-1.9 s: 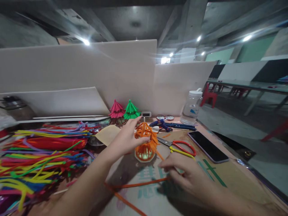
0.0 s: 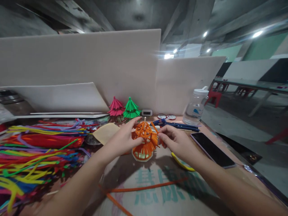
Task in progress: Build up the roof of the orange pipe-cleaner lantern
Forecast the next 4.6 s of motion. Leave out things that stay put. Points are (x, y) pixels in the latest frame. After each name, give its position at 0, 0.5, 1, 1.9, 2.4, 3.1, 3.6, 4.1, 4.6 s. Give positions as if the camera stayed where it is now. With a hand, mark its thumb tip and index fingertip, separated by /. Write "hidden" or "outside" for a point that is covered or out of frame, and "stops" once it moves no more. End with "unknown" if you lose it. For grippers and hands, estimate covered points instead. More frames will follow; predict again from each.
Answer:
short orange pipe-cleaner piece: (156, 130) (162, 131) (155, 118) (162, 118) (155, 139) (147, 166) (146, 183) stops
blue hot glue gun: (161, 122) (161, 122) (161, 122) (161, 122) (161, 122) (161, 122) (161, 122) (161, 123) (172, 120)
left hand: (143, 137)/(141, 118) (140, 139)/(141, 118) (148, 139)/(143, 118) (151, 141)/(146, 120) (142, 139)/(145, 120) (139, 125)/(147, 117) (141, 126)/(146, 116) (142, 143)/(141, 117) (147, 141)/(145, 121)
right hand: (158, 133)/(159, 137) (164, 133)/(162, 135) (157, 119)/(156, 121) (163, 121)/(162, 123) (157, 140)/(158, 141) (156, 176)/(157, 180) (164, 145)/(166, 150) (162, 131)/(162, 126) (167, 126)/(168, 129)

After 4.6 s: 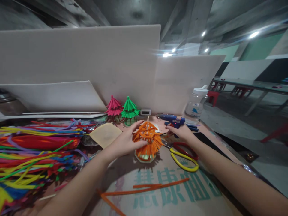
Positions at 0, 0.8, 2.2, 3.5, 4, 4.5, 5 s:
orange pipe-cleaner lantern: (147, 142) (142, 145) (144, 148) (145, 147) (144, 148) (142, 145) (139, 142)
blue hot glue gun: (172, 121) (177, 133) (174, 139) (173, 138) (173, 138) (177, 134) (171, 136)
left hand: (146, 142)/(144, 121) (142, 145)/(138, 125) (146, 147)/(140, 129) (147, 148)/(142, 128) (147, 148)/(141, 128) (144, 143)/(138, 127) (142, 141)/(134, 125)
right hand: (167, 127)/(167, 129) (169, 142)/(169, 141) (162, 146)/(166, 143) (163, 145)/(167, 144) (162, 145)/(166, 143) (168, 141)/(167, 141) (166, 145)/(170, 141)

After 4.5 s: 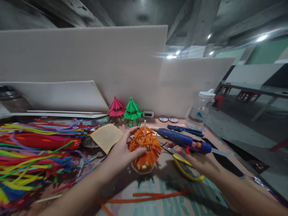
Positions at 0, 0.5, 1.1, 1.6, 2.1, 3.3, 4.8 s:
blue hot glue gun: (183, 140) (177, 142) (176, 143) (175, 145) (176, 145) (176, 144) (164, 128)
right hand: (173, 147)/(171, 146) (171, 151)/(174, 146) (168, 151)/(170, 147) stops

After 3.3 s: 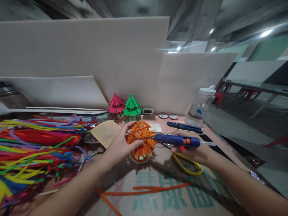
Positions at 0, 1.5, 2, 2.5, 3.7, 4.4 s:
short orange pipe-cleaner piece: (146, 188) (146, 188) (146, 188) (146, 188) (156, 130) (152, 136)
blue hot glue gun: (176, 140) (164, 123) stops
left hand: (143, 140)/(136, 123) (143, 142)/(138, 123) (145, 143)/(138, 124) (145, 143)/(139, 124) (146, 144)/(142, 125) (147, 145)/(142, 125)

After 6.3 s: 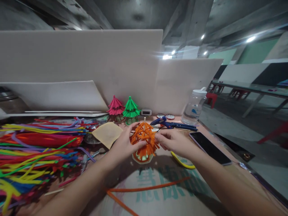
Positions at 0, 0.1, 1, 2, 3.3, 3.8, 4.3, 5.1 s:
orange pipe-cleaner lantern: (144, 143) (144, 143) (144, 142) (143, 140) (147, 136) (148, 138) stops
red and yellow scissors: (178, 154) (178, 154) (178, 154) (178, 150) (206, 148) (201, 159) (200, 160) (199, 160)
left hand: (146, 141)/(141, 125) (146, 141)/(141, 124) (146, 141)/(141, 124) (136, 152)/(131, 126) (143, 152)/(143, 140) (142, 151)/(142, 140) (142, 152)/(143, 141) (142, 153)/(142, 139)
right hand: (154, 135)/(161, 147) (151, 139)/(157, 148) (148, 141)/(153, 149) (180, 152)/(173, 145) (198, 156)/(193, 146) (191, 167)/(182, 153) (188, 167)/(182, 157) (185, 165)/(185, 161)

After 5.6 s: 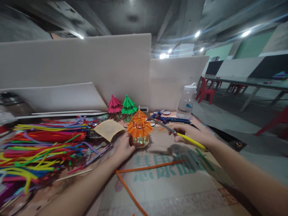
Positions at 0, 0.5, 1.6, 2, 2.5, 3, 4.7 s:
red and yellow scissors: (181, 136) (170, 142) stops
right hand: (170, 140)/(170, 137) (169, 142)/(169, 138) (145, 117)/(141, 115) (144, 116)/(143, 116) (143, 116)/(143, 116) (147, 108)/(143, 108) (144, 114)/(141, 115)

